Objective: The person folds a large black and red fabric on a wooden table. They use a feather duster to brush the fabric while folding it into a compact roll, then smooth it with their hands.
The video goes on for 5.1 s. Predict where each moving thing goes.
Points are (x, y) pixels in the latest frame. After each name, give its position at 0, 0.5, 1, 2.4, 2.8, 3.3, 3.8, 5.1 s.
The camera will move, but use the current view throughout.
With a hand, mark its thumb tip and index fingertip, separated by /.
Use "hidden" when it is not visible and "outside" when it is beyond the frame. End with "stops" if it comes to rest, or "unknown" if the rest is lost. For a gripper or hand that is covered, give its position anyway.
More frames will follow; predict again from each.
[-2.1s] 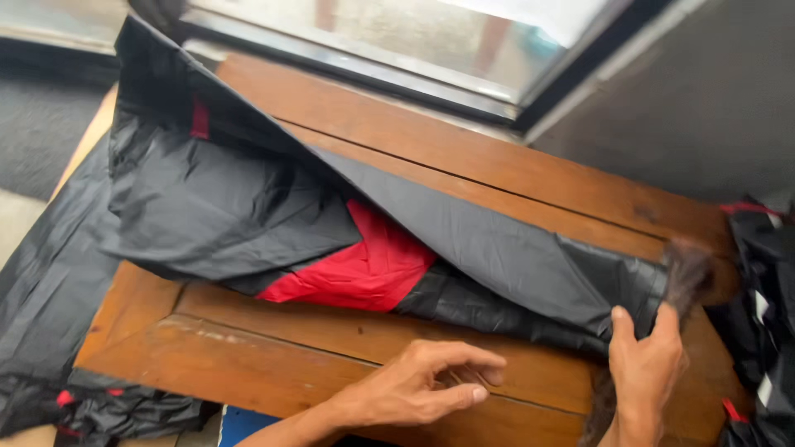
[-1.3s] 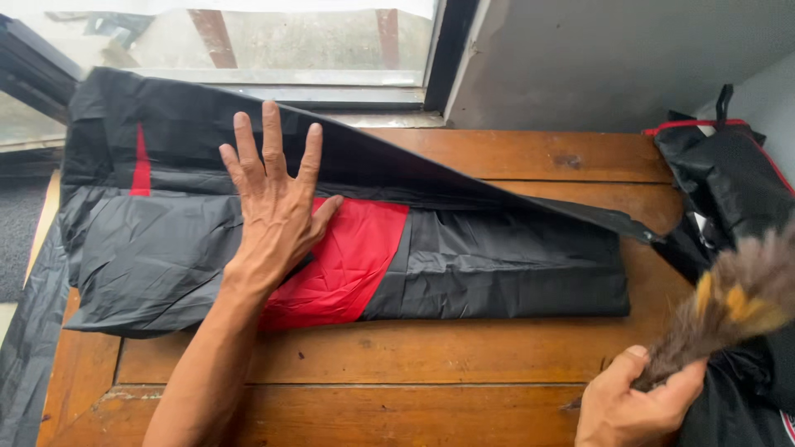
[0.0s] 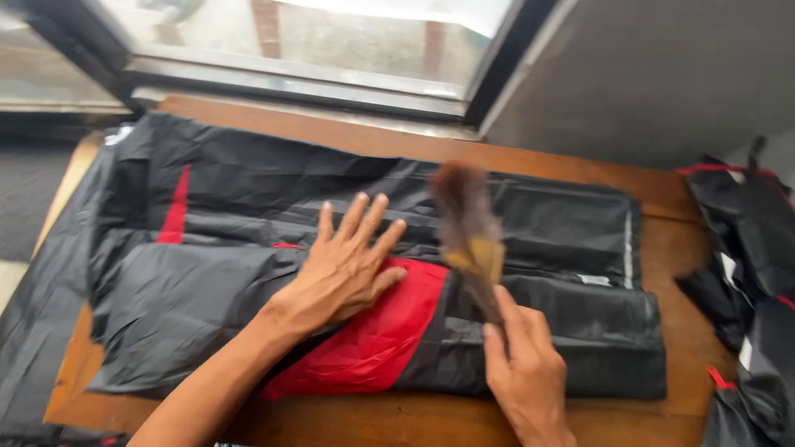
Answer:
black and red fabric jacket: (366, 261) (379, 265) (374, 261) (381, 256) (367, 260) (372, 258) (369, 257) (392, 253)
brown and yellow feather duster: (477, 261) (618, 273) (503, 298) (541, 293) (544, 296) (539, 263) (637, 251) (501, 311)
left hand: (402, 273)/(403, 222) (418, 331)/(424, 243) (345, 379)/(410, 281) (417, 281)/(410, 227) (365, 167)/(363, 144) (440, 220)/(419, 151) (447, 228)/(430, 164) (465, 246)/(465, 234)
right hand: (492, 330)/(501, 289) (611, 344)/(643, 316) (512, 367)/(522, 339) (530, 362)/(552, 339) (533, 363)/(551, 342) (523, 347)/(548, 314) (635, 307)/(647, 282) (528, 384)/(531, 349)

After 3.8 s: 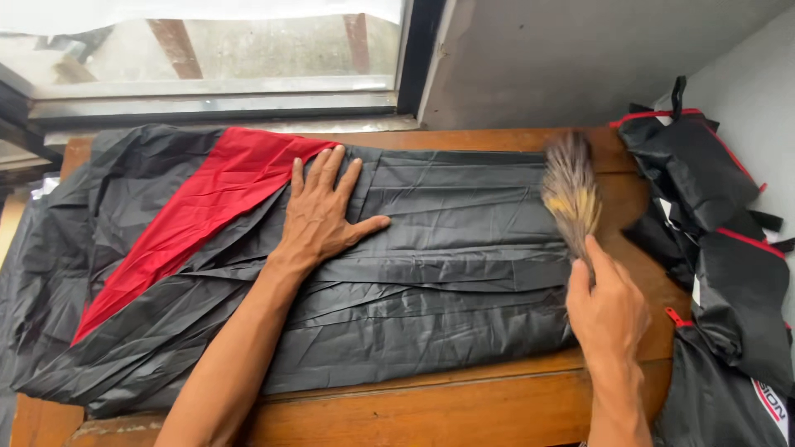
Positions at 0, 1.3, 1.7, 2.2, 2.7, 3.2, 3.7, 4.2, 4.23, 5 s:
black and red fabric jacket: (311, 267) (325, 260) (297, 260) (272, 261) stops
brown and yellow feather duster: (575, 211) (456, 295) (579, 238) (539, 243) (516, 241) (490, 244) (467, 206) (557, 197) (550, 197) (373, 235)
left hand: (386, 222)/(358, 160) (405, 237)/(403, 225) (406, 242)/(395, 226) (367, 275)/(368, 236) (400, 288)/(407, 240) (427, 276)/(434, 229) (362, 235)/(357, 190) (365, 232)/(359, 190) (364, 233)/(358, 189) (361, 198)/(350, 153)
right hand: (581, 266)/(589, 239) (492, 363)/(489, 328) (579, 308)/(594, 278) (535, 312)/(548, 292) (527, 305)/(526, 277) (506, 308)/(505, 278) (468, 279)/(476, 246) (559, 253)/(563, 228) (543, 254)/(545, 227) (394, 301)/(383, 268)

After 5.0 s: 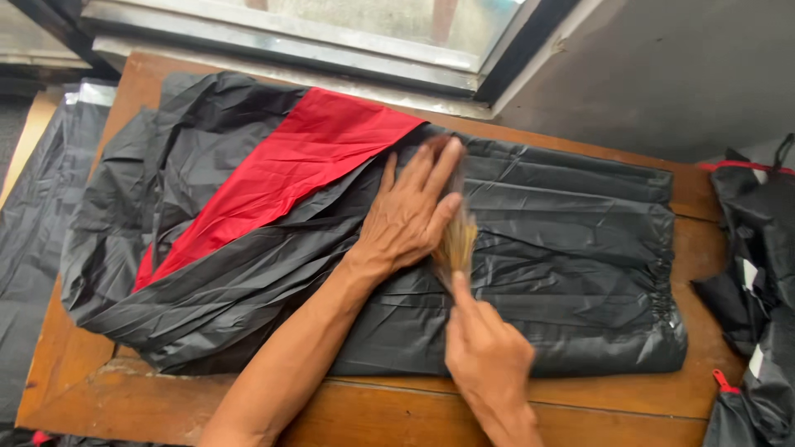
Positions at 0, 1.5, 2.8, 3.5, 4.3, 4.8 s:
brown and yellow feather duster: (453, 236) (370, 256) (586, 274) (333, 240) (253, 203) (310, 214)
left hand: (457, 198)/(457, 145) (506, 248)/(517, 208) (474, 341)/(486, 263) (411, 321)/(412, 255) (373, 285)/(378, 250) (260, 214)/(251, 187)
right hand: (462, 310)/(460, 275) (402, 356)/(397, 322) (580, 350)/(592, 323) (376, 325)/(365, 290) (307, 294)/(299, 244) (339, 292)/(332, 249)

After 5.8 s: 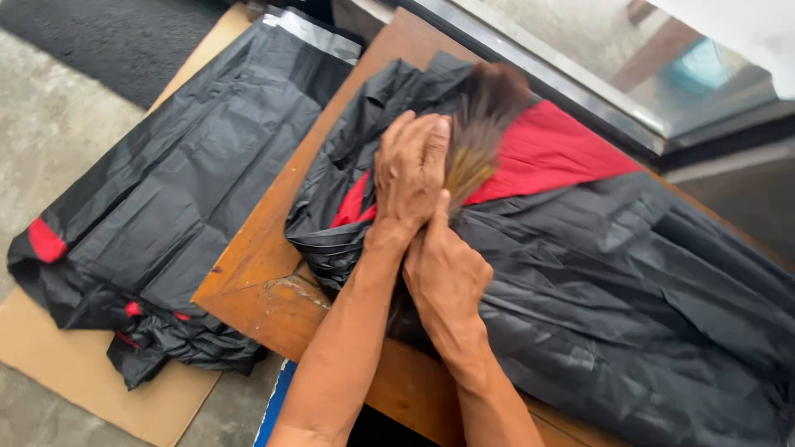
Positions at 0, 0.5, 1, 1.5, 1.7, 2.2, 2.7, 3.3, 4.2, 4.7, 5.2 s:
brown and yellow feather duster: (467, 168) (628, 234) (755, 326) (691, 327) (774, 403) outside outside (731, 366) outside outside (753, 270)
left hand: (444, 127)/(446, 119) (475, 164)/(464, 131) (577, 270)/(581, 216) (669, 333)/(679, 271) (665, 340)/(689, 290) (688, 426)/(733, 366) (669, 423)/(714, 358) outside/(725, 411) (725, 372)/(752, 331) (664, 325)/(681, 274) (660, 327)/(676, 278)
right hand: (424, 235)/(447, 190) (598, 307)/(613, 265) (704, 386)/(718, 351) (654, 399)/(683, 372) outside/(759, 444) outside outside (714, 444)/(738, 413) outside (786, 422)/(789, 392) (722, 330)/(722, 299)

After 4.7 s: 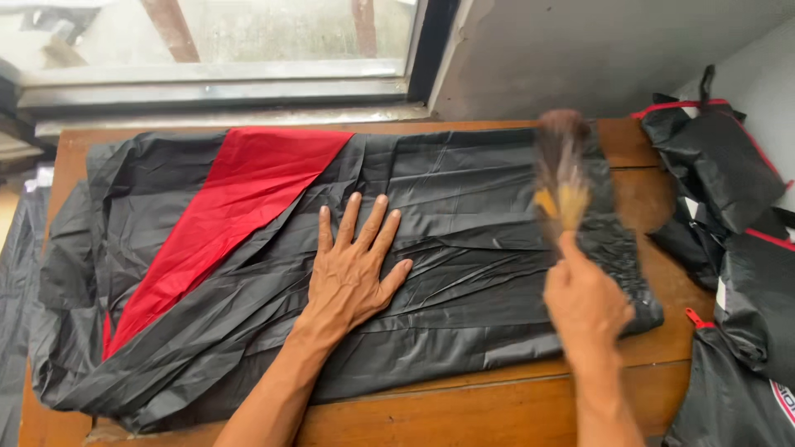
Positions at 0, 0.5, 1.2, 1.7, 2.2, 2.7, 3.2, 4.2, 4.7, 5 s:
brown and yellow feather duster: (563, 199) (462, 166) (621, 280) (620, 245) (460, 121) (577, 269) (724, 157) (548, 251) (325, 249) (552, 241)
left hand: (410, 261)/(398, 211) (410, 264)/(398, 215) (426, 284)/(404, 218) (422, 303)/(415, 309) outside (428, 317)/(420, 330) (377, 301)/(373, 256) (396, 283)/(384, 241) (305, 266)/(308, 235) (315, 254)/(312, 225)
right hand: (564, 266)/(561, 237) (471, 228)/(464, 200) (614, 344)/(625, 319) (645, 344)/(656, 317) (459, 213)/(455, 190) (616, 256)/(586, 275) (759, 272)/(766, 226) (561, 328)/(565, 290) (356, 326)/(345, 285) (547, 317)/(554, 282)

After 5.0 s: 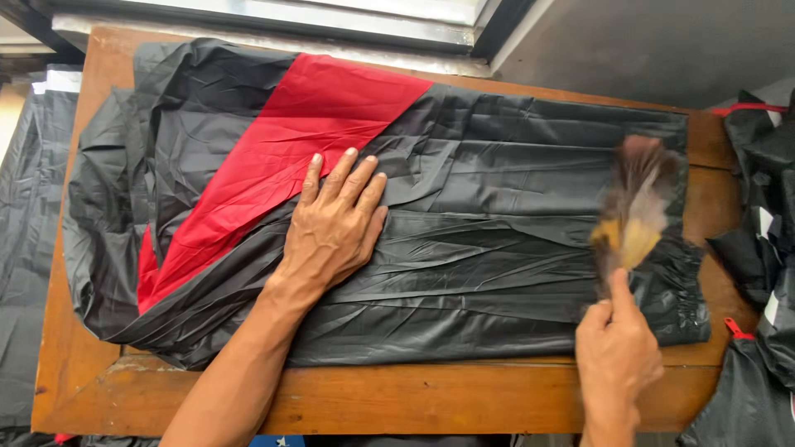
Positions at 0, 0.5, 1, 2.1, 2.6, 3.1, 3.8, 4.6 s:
brown and yellow feather duster: (627, 230) (312, 326) (140, 161) (655, 229) (705, 255) (563, 140) (550, 142) (466, 252)
left hand: (384, 208)/(385, 176) (449, 307)/(453, 252) (425, 307)/(437, 260) (469, 279)/(480, 226) (470, 281)/(484, 227) (464, 272)/(475, 223) (387, 85)/(381, 85) (434, 149)/(434, 132)
right hand: (608, 306)/(618, 272) (420, 318)/(381, 309) (243, 204)/(200, 169) (631, 309)/(642, 281) (687, 327)/(695, 299) (566, 212)/(558, 180) (549, 216)/(553, 183) (521, 309)/(504, 275)

